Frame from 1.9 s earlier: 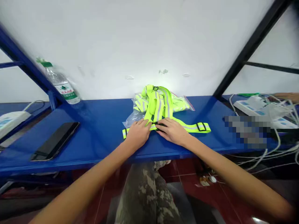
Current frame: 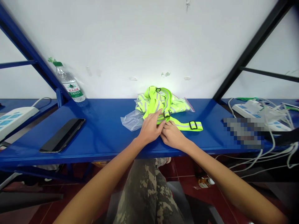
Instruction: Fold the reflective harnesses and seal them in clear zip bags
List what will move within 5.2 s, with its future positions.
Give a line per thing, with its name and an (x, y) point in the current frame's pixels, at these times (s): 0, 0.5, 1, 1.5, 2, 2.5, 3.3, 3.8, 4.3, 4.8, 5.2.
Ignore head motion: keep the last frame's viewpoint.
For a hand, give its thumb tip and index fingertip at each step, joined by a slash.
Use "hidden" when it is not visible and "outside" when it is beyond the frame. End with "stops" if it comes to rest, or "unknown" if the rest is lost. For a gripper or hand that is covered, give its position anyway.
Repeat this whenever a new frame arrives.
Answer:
left hand: (164, 121)/(164, 110) (158, 125)/(164, 124) (164, 129)/(162, 126) (165, 129)/(163, 126) (154, 129)/(158, 124) (156, 129)/(152, 125) (162, 130)/(155, 123) (166, 135)/(159, 120) (158, 131)/(159, 122) (163, 130)/(161, 124) (162, 120)/(158, 127)
right hand: (159, 132)/(157, 132) (166, 128)/(163, 127) (186, 121)/(186, 116) (178, 113)/(183, 106) (156, 130)/(154, 123) (164, 129)/(160, 125) (165, 132)/(161, 128) (166, 132)/(161, 126) (167, 129)/(163, 125) (169, 129)/(164, 126) (166, 124)/(163, 124)

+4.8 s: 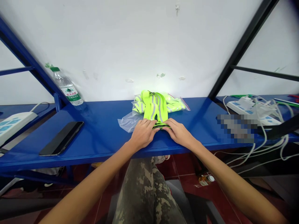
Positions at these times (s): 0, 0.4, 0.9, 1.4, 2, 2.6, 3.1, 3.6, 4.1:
neon yellow reflective harness: (156, 112) (156, 114) (156, 115) (156, 115) (156, 114) (156, 113) (157, 117) (157, 120) (157, 120)
left hand: (159, 129)/(157, 124) (158, 119)/(154, 127) (157, 120)/(154, 123) (153, 120)/(153, 121) (152, 118)/(151, 117) (160, 124)/(157, 120) (155, 117)/(153, 120) (153, 117)/(153, 114) (154, 118)/(154, 117)
right hand: (164, 128)/(160, 126) (162, 123)/(159, 123) (162, 124)/(159, 124) (157, 138)/(158, 127) (158, 135)/(157, 128) (160, 125)/(163, 129) (159, 122)/(163, 128) (157, 119)/(162, 127) (157, 125)/(162, 129)

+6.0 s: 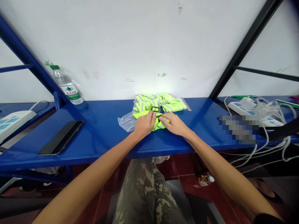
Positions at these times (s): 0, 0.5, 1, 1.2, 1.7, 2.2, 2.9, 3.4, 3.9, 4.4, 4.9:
left hand: (156, 114)/(154, 116) (154, 113)/(155, 112) (151, 114)/(147, 110) (151, 114)/(148, 112) (154, 114)/(155, 116) (156, 116)/(155, 114) (153, 116)/(151, 113) (158, 116)/(155, 116) (155, 110)/(153, 113) (150, 112)/(149, 110) (154, 114)/(154, 114)
right hand: (160, 118)/(160, 123) (158, 118)/(160, 120) (158, 118)/(159, 125) (158, 118)/(160, 126) (158, 120)/(157, 123) (158, 120)/(158, 121) (161, 130)/(157, 125) (161, 122)/(161, 123) (160, 118)/(157, 115) (155, 131)/(155, 118) (156, 131)/(155, 116)

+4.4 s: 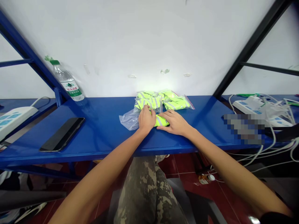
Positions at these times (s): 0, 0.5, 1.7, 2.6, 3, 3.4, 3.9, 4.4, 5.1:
neon yellow reflective harness: (159, 120) (160, 120) (161, 115) (168, 108) (171, 110) (171, 110) (170, 109) (172, 110) (172, 110)
left hand: (152, 110)/(151, 107) (157, 111)/(156, 112) (153, 99)/(156, 104) (166, 110)/(161, 110) (163, 110)/(161, 110) (169, 114)/(161, 113) (168, 114)/(160, 112) (155, 113)/(150, 117) (152, 105)/(151, 112)
right hand: (158, 129)/(158, 116) (158, 129)/(157, 114) (156, 117)/(155, 112) (167, 104)/(168, 105) (166, 107)/(166, 105) (165, 111)/(166, 105) (164, 116)/(166, 107) (167, 114)/(169, 108) (167, 113)/(167, 107)

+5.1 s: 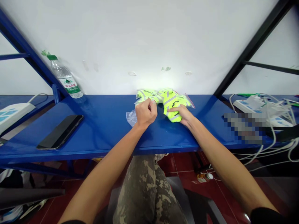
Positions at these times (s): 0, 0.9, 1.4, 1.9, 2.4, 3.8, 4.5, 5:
neon yellow reflective harness: (173, 108) (176, 105) (176, 104) (170, 111) (171, 112) (173, 111) (172, 110) (164, 104)
clear plastic zip bag: (135, 116) (153, 99) (153, 99) (149, 98) (149, 97) (158, 89) (165, 96) (163, 99)
left hand: (152, 103)/(152, 110) (162, 103)/(164, 97) (160, 108)/(160, 93) (157, 108)/(160, 97) (158, 100)/(158, 100) (165, 106)/(167, 104) (180, 124)/(176, 114) (169, 111)/(168, 100)
right hand: (167, 112)/(168, 106) (170, 108)/(171, 103) (171, 109)/(170, 103) (170, 119)/(164, 104) (169, 118)/(164, 111) (167, 113)/(167, 104) (169, 107)/(170, 104) (170, 99)/(168, 103)

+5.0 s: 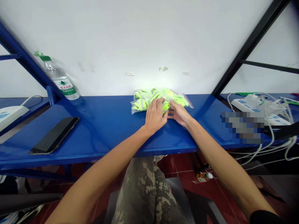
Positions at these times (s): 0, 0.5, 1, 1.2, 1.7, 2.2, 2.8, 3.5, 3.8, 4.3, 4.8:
left hand: (167, 111)/(166, 101) (156, 108)/(158, 109) (161, 108)/(161, 106) (157, 109)/(161, 106) (161, 112)/(157, 106) (162, 111)/(154, 103) (163, 111)/(155, 105) (160, 111)/(155, 105) stops
right hand: (168, 100)/(167, 104) (162, 109)/(163, 111) (168, 105)/(166, 111) (167, 105)/(166, 111) (172, 103)/(171, 109) (171, 103)/(172, 107) (171, 108)/(172, 106) (168, 110)/(169, 107) (168, 111)/(169, 107) (166, 111)/(169, 108) (165, 112)/(167, 108)

